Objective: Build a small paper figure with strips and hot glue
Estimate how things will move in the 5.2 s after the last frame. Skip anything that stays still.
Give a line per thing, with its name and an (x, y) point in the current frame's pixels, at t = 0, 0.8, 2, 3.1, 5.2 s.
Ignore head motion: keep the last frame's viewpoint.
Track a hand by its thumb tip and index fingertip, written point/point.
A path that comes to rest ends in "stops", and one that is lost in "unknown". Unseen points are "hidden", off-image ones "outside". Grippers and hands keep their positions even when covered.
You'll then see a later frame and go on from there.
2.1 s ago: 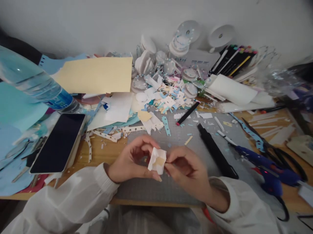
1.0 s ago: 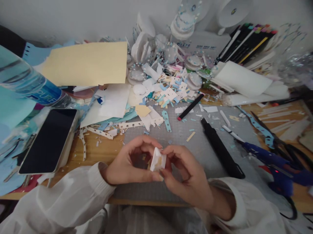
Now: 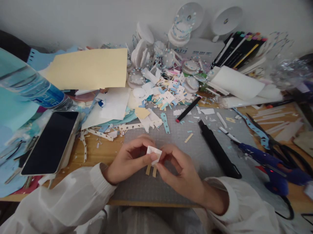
folded white paper piece: (154, 155) (155, 158) (153, 161) (170, 164) (140, 194)
blue hot glue gun: (273, 166) (273, 166) (273, 166) (273, 166) (236, 206)
left hand: (158, 156)/(157, 156) (152, 152)/(152, 150) (143, 180)/(151, 166) (138, 176)/(146, 165) (138, 215)/(144, 177)
right hand: (158, 164)/(160, 161) (161, 163)/(161, 155) (162, 172)/(152, 160) (175, 174)/(179, 162) (206, 199)/(211, 198)

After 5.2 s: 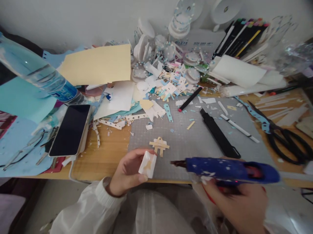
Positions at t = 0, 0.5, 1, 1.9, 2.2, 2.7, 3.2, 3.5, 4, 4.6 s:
folded white paper piece: (148, 164) (148, 169) (148, 170) stops
blue hot glue gun: (230, 172) (210, 171) (209, 173) (209, 181) (213, 179) (209, 181) (209, 183) (209, 181) (210, 183) (215, 181)
left hand: (147, 179)/(151, 153) (144, 183)/(153, 157) (145, 184)/(153, 157) (145, 187)/(157, 160) (145, 186)/(158, 161) (144, 185)/(158, 162) (144, 186)/(158, 164) (143, 185)/(158, 164) stops
right hand: (205, 171)/(209, 170) (194, 170)/(195, 170) (194, 170)/(196, 171) (195, 174)/(198, 175) (197, 172)/(202, 171) (196, 173)/(200, 173) (195, 174)/(198, 176) (194, 172)/(198, 174) (195, 174)/(199, 175) (196, 173)/(201, 175)

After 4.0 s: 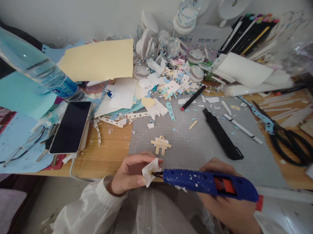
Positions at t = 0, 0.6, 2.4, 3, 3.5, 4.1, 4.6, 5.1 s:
folded white paper piece: (152, 172) (151, 171) (161, 164) (169, 167) (167, 149) (163, 143) stops
blue hot glue gun: (213, 184) (218, 182) (268, 141) stops
left hand: (145, 184)/(159, 162) (145, 183)/(159, 162) (163, 171)/(161, 157) (173, 177)/(168, 161) (160, 159)/(164, 147) (147, 159)/(157, 148) (154, 155)/(160, 143) (153, 153)/(159, 142)

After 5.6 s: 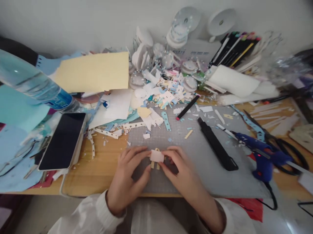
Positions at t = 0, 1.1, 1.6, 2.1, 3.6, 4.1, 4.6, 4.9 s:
folded white paper piece: (157, 156) (162, 178) (142, 167) (144, 172) (156, 143) (155, 151) (152, 148) (153, 151)
yellow paper strip figure: (156, 159) (162, 188) (142, 174) (144, 178) (156, 146) (156, 155) (153, 152) (154, 154)
blue hot glue gun: (263, 151) (263, 151) (263, 151) (263, 151) (259, 152) (292, 140) (279, 140) (270, 140)
left hand: (147, 165)/(153, 153) (164, 189)/(162, 188) (143, 169)/(143, 168) (144, 175)/(142, 175) (156, 147)/(153, 138) (154, 157)/(154, 147) (150, 157)/(148, 141) (152, 163)/(150, 142)
right hand: (163, 161)/(161, 156) (169, 189)/(171, 192) (210, 198)/(207, 202) unknown

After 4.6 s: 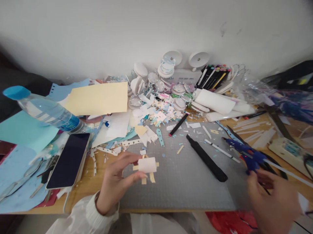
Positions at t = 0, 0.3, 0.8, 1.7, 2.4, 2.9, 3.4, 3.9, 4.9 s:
folded white paper piece: (147, 165) (148, 168) (153, 165) (149, 166) (149, 166) (149, 166) (149, 166) (152, 165) (155, 168)
blue hot glue gun: (256, 153) (249, 153) stops
white marker pen: (222, 151) (218, 148) (218, 154) (220, 174) (171, 179) (187, 203) (230, 179) (170, 160) (169, 161)
white pen cap: (208, 142) (208, 141) (210, 145) (185, 170) (144, 179) hidden hidden hidden hidden
left hand: (145, 173)/(144, 160) (146, 179)/(145, 161) (151, 170)/(151, 158) (141, 175)/(148, 163) (150, 179)/(154, 174) (165, 203)/(152, 197) (118, 188)/(116, 201) (173, 203)/(164, 188) (175, 188)/(174, 175)

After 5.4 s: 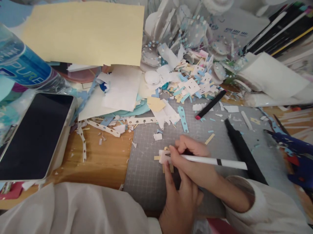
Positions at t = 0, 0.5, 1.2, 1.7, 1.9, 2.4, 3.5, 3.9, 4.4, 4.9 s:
folded white paper piece: (165, 157) (166, 156) (167, 156) (166, 156) (166, 156) (166, 156) (165, 156) (163, 153) (190, 175) hidden
yellow paper strip figure: (164, 160) (166, 159) (166, 159) (166, 159) (165, 159) (165, 159) (165, 159) (162, 156) (191, 181) hidden
white marker pen: (208, 161) (219, 157) (222, 150) (216, 159) (213, 163) (211, 165) (211, 165) (225, 146) (261, 153) (252, 175)
left hand: (192, 186)/(197, 168) (198, 187)/(189, 173) (198, 188)/(186, 178) (196, 188)/(187, 181) (197, 187)/(190, 174) (200, 188)/(197, 169) (195, 188)/(191, 174) (199, 209)/(185, 177) (202, 214)/(198, 212) (215, 201)/(192, 190)
right hand: (170, 147)/(184, 159) (178, 146)/(193, 156) (183, 139)/(197, 149) (180, 147)/(196, 160) (178, 149)/(195, 162) (176, 152)/(192, 163) (177, 151)/(194, 162) (200, 129)/(203, 140) (252, 127)/(235, 141) (244, 154)/(234, 169)

